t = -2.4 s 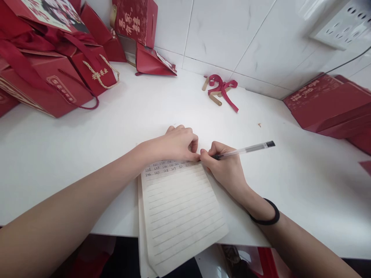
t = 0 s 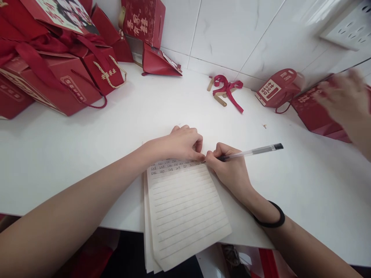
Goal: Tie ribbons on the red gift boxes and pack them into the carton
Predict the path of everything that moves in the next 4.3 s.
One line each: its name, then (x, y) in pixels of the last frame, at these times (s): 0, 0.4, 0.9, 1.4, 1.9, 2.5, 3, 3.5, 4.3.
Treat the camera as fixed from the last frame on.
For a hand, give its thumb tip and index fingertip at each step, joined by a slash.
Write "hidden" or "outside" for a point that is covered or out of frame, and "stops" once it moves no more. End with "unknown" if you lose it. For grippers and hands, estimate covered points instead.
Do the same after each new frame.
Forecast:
clear pen with black cap: (249, 153) (256, 148) (253, 145) (253, 133) (231, 135) (230, 134) hidden hidden hidden
red gift box with cartoon wedding couple: (66, 16) (66, 16) (66, 16) (66, 16) (62, 23) (52, 8) (26, 127) outside hidden
left hand: (205, 158)/(195, 157) (206, 159)/(194, 157) (173, 94)/(176, 114) outside outside outside unknown
right hand: (208, 153)/(223, 163) (222, 141)/(235, 153) (239, 125)/(235, 125) (236, 136)/(228, 123) (220, 138)/(222, 118) (222, 134)/(218, 136) unknown

